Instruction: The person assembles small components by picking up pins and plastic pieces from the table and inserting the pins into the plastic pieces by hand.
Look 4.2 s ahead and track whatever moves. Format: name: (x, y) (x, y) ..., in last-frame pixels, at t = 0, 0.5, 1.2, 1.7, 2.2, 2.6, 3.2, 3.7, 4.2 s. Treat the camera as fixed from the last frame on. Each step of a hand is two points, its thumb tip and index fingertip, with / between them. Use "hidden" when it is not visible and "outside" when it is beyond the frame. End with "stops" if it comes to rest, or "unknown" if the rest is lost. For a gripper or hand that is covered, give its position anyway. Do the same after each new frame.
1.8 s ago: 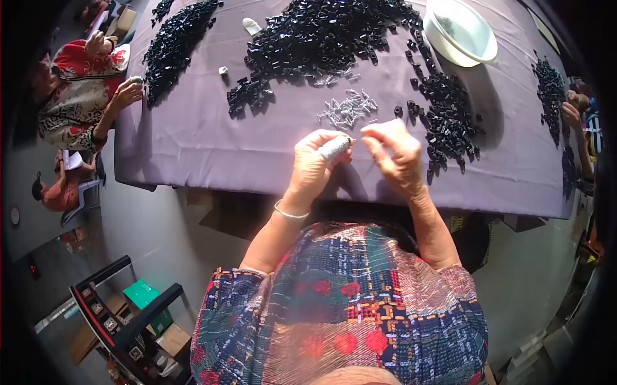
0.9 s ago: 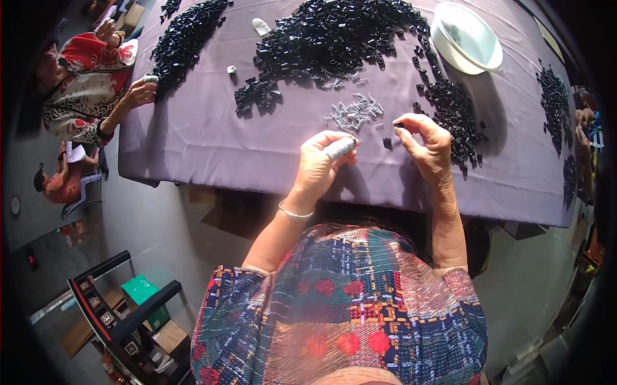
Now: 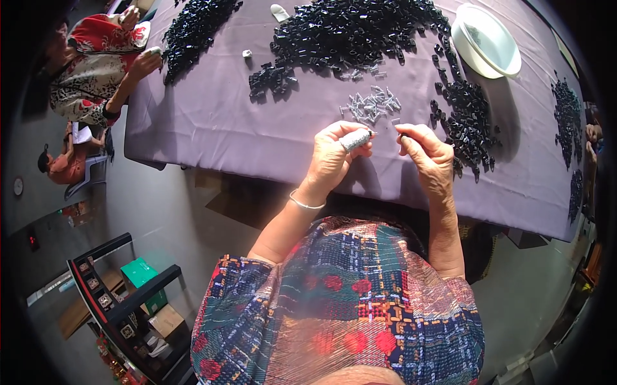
small black plastic insert with pin: (372, 134) (381, 135) (389, 141) (389, 140) (390, 142) hidden hidden hidden hidden
black plastic housing: (400, 137) (398, 136) (396, 140) (393, 140) (393, 140) (393, 147) (389, 153) hidden hidden
left hand: (362, 133)/(364, 129) (371, 137)/(372, 132) (379, 140)/(380, 136) (381, 143)/(380, 137) (378, 143)/(384, 140) (383, 144)/(388, 147) (376, 149)/(383, 149) (375, 144)/(378, 146) (377, 143)/(375, 147)
right hand: (402, 142)/(396, 128) (399, 142)/(399, 130) (398, 147)/(400, 133) (394, 147)/(394, 134) (391, 153)/(394, 130) (393, 156)/(393, 133) (382, 161)/(385, 135) (382, 158)/(389, 154) (379, 155)/(390, 156)

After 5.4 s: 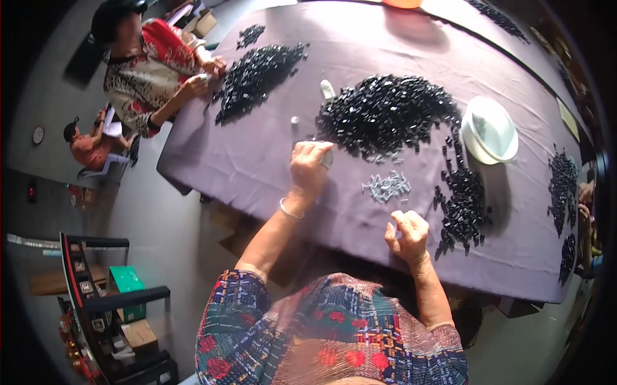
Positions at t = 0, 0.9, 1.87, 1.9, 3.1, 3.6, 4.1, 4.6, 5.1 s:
left hand: (326, 154)/(329, 146) (312, 148)/(314, 142) (373, 211)/(378, 202) (372, 207)/(376, 197) (392, 203)/(394, 199) (386, 202)/(388, 199) (392, 205)/(394, 203) (387, 201)/(389, 197) (394, 209)/(399, 202)
right hand: (392, 224)/(394, 213) (422, 213)/(421, 206) (421, 212)/(422, 201) (420, 209)/(420, 199) (408, 198)/(406, 190) (413, 191)/(414, 186) (420, 144)/(416, 132) (424, 155)/(419, 142) (432, 178)/(427, 166)

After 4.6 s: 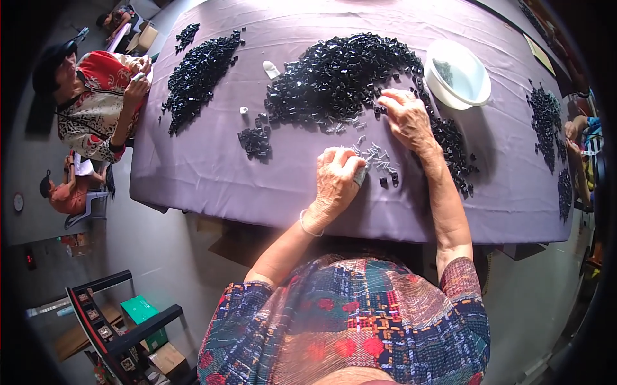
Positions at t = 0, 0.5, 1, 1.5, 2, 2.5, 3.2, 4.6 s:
small black plastic insert: hidden hidden hidden (378, 167) (368, 200) (359, 192) (359, 188) (363, 192)
left hand: (360, 170)/(361, 165) (370, 177)/(372, 169) (365, 175)/(367, 165) (366, 178)/(366, 172) (361, 203)/(364, 198) (352, 195)/(353, 194) (353, 192)/(354, 189) (359, 197)/(358, 193)
right hand: (390, 113)/(381, 101) (404, 135)/(396, 124) (381, 94)/(386, 89) (384, 171)/(383, 165) (371, 204)/(370, 198) (403, 179)/(403, 172) (388, 151)/(393, 149) (374, 195)/(370, 188)

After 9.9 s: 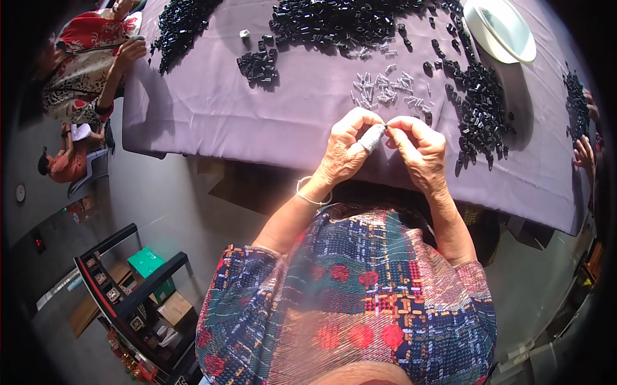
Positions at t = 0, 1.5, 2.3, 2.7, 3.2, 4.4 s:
right hand: (392, 132)/(388, 126) (421, 118)/(422, 111) (433, 68)/(434, 59) (434, 85)/(435, 74) (420, 126)/(419, 115) (457, 123)/(459, 115)

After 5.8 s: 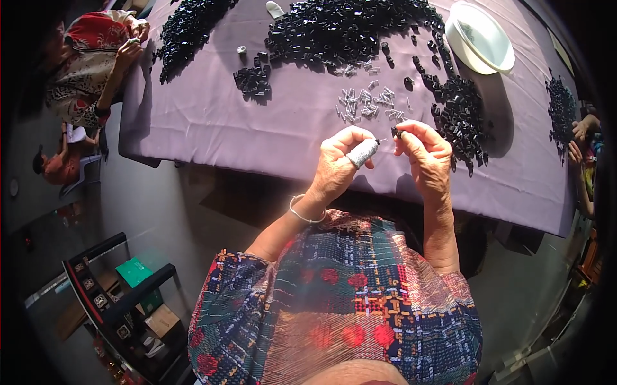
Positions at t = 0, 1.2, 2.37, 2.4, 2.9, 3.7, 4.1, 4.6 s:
small black plastic insert: (378, 141) hidden (383, 154) (384, 154) hidden hidden hidden hidden
black plastic housing: (397, 133) (390, 144) (387, 150) (387, 151) hidden hidden hidden hidden
right hand: (402, 137)/(398, 125) (393, 152)/(394, 139) (386, 163)/(388, 139) (386, 164)/(388, 140) (377, 167)/(382, 148) (377, 168)/(383, 164) (419, 128)/(420, 123) (428, 109)/(432, 105)

